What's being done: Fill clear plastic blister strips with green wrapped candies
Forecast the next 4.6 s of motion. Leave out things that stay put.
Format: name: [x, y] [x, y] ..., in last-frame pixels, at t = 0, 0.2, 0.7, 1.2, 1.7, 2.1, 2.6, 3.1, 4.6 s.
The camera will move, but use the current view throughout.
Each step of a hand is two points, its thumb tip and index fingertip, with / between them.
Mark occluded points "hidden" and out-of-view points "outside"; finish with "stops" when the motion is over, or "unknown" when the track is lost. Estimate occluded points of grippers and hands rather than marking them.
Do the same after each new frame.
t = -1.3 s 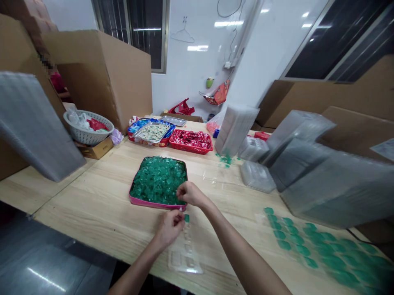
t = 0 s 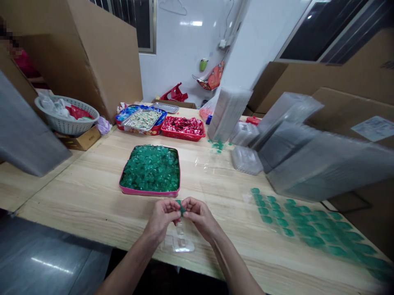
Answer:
green wrapped candy: hidden hidden hidden hidden hidden [163, 186] [174, 206] [177, 212] [177, 220]
left hand: [182, 214]/[180, 210] [181, 212]/[179, 208] [179, 211]/[178, 210] [169, 215]/[175, 211] [171, 213]/[176, 211] [171, 212]/[172, 210] [174, 206]/[171, 205] [178, 210]/[175, 211] [175, 218]/[180, 219]
right hand: [182, 215]/[183, 209] [182, 215]/[185, 208] [179, 208]/[181, 210] [181, 210]/[174, 212] [167, 189]/[163, 188] [165, 187]/[160, 189] [175, 205]/[176, 203] [179, 213]/[180, 209] [161, 179]/[159, 177]

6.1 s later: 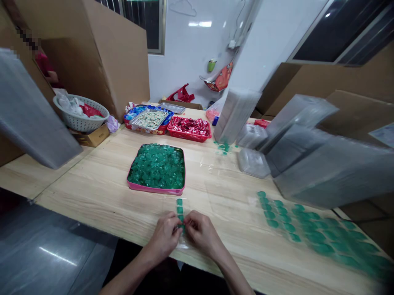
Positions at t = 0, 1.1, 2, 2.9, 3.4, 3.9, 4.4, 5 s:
clear plastic blister strip: [180, 225] [179, 227] [181, 224] [225, 231] [300, 223] [282, 217] [273, 210] [273, 210]
clear plastic blister strip: hidden hidden hidden [237, 198] [237, 198] [237, 198] [215, 207] [189, 227]
green wrapped candy: [179, 202] [179, 202] [179, 202] [221, 204] hidden hidden hidden hidden
green wrapped candy: [180, 210] [180, 210] [180, 210] [222, 213] hidden hidden hidden hidden
green wrapped candy: [180, 217] [180, 217] [180, 217] [228, 226] hidden hidden hidden hidden
green wrapped candy: [182, 225] [182, 229] [182, 229] [237, 240] hidden hidden hidden hidden
green wrapped candy: hidden [181, 217] [183, 238] [236, 252] hidden hidden hidden hidden
left hand: [180, 228]/[185, 231] [183, 224]/[184, 216] [178, 235]/[182, 242] unknown
right hand: [190, 224]/[184, 225] [182, 223]/[184, 222] [189, 237]/[185, 242] [252, 241]/[246, 235] [315, 221]/[325, 226] [304, 221]/[291, 213] [221, 190]/[220, 193] [175, 181]/[170, 183]

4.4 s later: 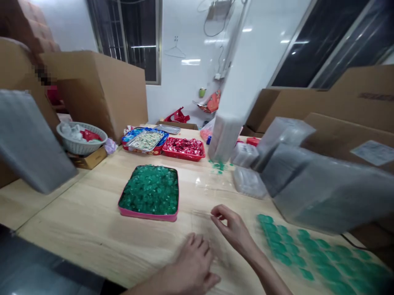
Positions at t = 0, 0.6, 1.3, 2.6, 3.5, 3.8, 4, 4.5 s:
clear plastic blister strip: [208, 236] [182, 262] [188, 271] [188, 271] [188, 269] [186, 266] stops
green wrapped candy: hidden [165, 202] [183, 229] [195, 249] [192, 237] [191, 234] stops
green wrapped candy: hidden hidden hidden hidden hidden [162, 203] [170, 211] [186, 235]
left hand: [221, 281]/[216, 253] [182, 280]/[181, 271] [184, 234]/[184, 234] [193, 252]/[194, 247] [189, 231]/[195, 232] [182, 236]/[186, 235] [171, 228]/[173, 230] [184, 240]/[186, 238]
right hand: [214, 216]/[213, 219] [168, 205]/[163, 207] [186, 233]/[186, 232] [195, 255]/[200, 254] [182, 211]/[178, 212] [165, 206]/[160, 207] [169, 211]/[170, 209] [187, 238]/[190, 235]

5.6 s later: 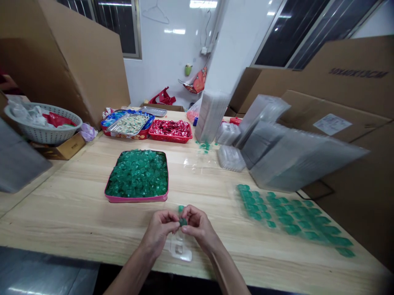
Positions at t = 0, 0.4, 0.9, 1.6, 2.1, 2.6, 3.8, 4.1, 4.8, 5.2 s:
green wrapped candy: hidden hidden hidden hidden hidden [153, 186] [181, 223] stops
green wrapped candy: hidden hidden hidden hidden hidden hidden hidden hidden [152, 183] [165, 204]
left hand: [180, 226]/[179, 222] [180, 219]/[180, 214] [181, 216]/[181, 214] [180, 215]/[184, 218] [180, 217]/[182, 211] [175, 208]/[173, 211] [177, 218]/[183, 219] [175, 221]/[178, 220] [163, 212]/[162, 217] [162, 212]/[160, 199]
right hand: [181, 231]/[185, 219] [185, 218]/[187, 213] [187, 219]/[184, 216] [187, 209]/[181, 211] [175, 196]/[171, 198] [153, 188]/[151, 187] [169, 193]/[164, 195] [149, 174]/[147, 173] [154, 187]/[148, 183] [165, 205]/[165, 199]

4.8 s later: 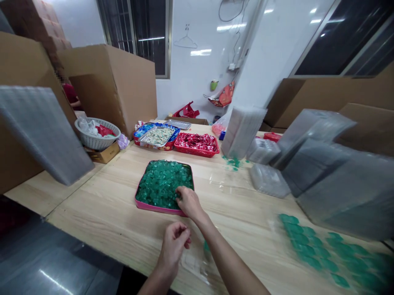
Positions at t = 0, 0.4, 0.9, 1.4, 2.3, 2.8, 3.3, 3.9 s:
clear plastic blister strip: [202, 262] [202, 262] [202, 262] [202, 262] [210, 256] [210, 238] stops
green wrapped candy: [179, 195] [193, 220] [207, 240] [210, 258] hidden hidden hidden hidden
green wrapped candy: hidden hidden hidden hidden [180, 197] [185, 203] [194, 212] [219, 257]
left hand: [191, 229]/[189, 235] [190, 228]/[188, 213] [209, 244]/[206, 241] [207, 255]/[207, 257] [207, 248]/[210, 251] [154, 179]/[136, 161] [130, 147]/[126, 139] [222, 260]/[216, 254]
right hand: [180, 199]/[174, 195] [195, 222]/[194, 215] [210, 247]/[209, 238] [213, 261]/[211, 262] [183, 202]/[177, 198] [186, 205]/[184, 200] [197, 218]/[196, 210] [221, 262]/[221, 256]

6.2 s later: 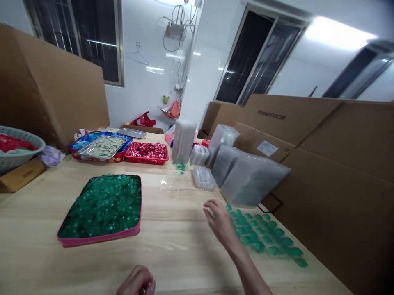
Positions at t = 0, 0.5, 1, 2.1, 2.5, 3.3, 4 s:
clear plastic blister strip: [174, 184] [160, 205] [143, 271] [119, 287] [119, 287] [141, 282] [143, 271]
green wrapped candy: hidden hidden hidden [124, 212] [129, 242] [153, 245] [145, 244]
right hand: [206, 210]/[202, 210] [178, 220]/[174, 223] [153, 266]/[150, 270] [123, 216]/[119, 218] [136, 246]/[135, 251] [156, 248]/[151, 247] [142, 229]/[138, 228]

